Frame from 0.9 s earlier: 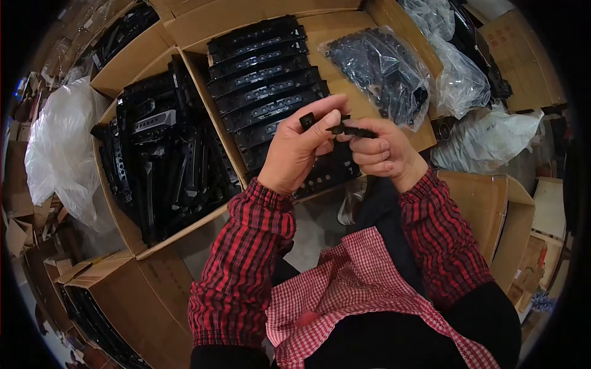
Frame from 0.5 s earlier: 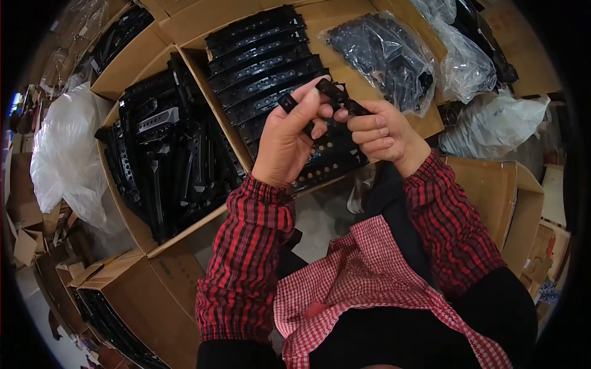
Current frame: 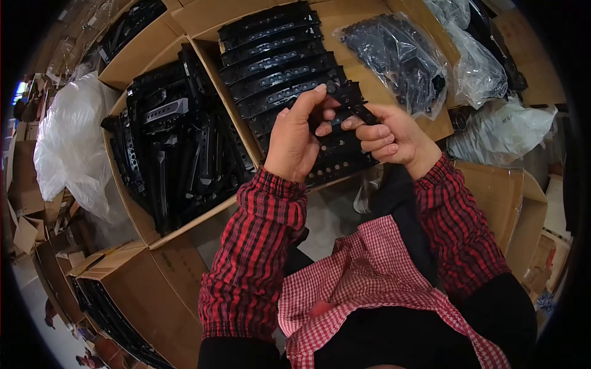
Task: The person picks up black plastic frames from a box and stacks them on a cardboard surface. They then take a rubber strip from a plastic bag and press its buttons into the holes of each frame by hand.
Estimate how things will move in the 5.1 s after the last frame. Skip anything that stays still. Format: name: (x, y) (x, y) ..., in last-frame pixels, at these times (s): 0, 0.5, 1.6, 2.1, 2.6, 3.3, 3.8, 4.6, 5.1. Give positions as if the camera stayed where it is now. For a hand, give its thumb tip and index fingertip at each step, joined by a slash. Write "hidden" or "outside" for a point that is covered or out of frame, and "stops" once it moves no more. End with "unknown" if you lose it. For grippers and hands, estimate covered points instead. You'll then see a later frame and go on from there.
black rubber button strip: (351, 101) (343, 109) (316, 128) stops
black rubber button strip: (312, 120) (295, 130) hidden (291, 141) (295, 127) (337, 157) (335, 164) (324, 177) (324, 176)
left hand: (318, 87)/(326, 93) (294, 95)/(302, 100) (288, 143)/(279, 141) (280, 98)/(302, 109) (251, 94)/(293, 83) (315, 146)/(323, 142) (318, 173)/(320, 160) (301, 181)/(307, 174) (299, 172)/(299, 165)
right hand: (360, 105)/(348, 123) (362, 102)/(351, 125) (340, 141)/(344, 137) (338, 125)/(332, 121) (318, 125)/(304, 133) (355, 158)/(348, 152) (352, 165)/(345, 157) (350, 174)/(341, 170) (353, 172)/(341, 166)

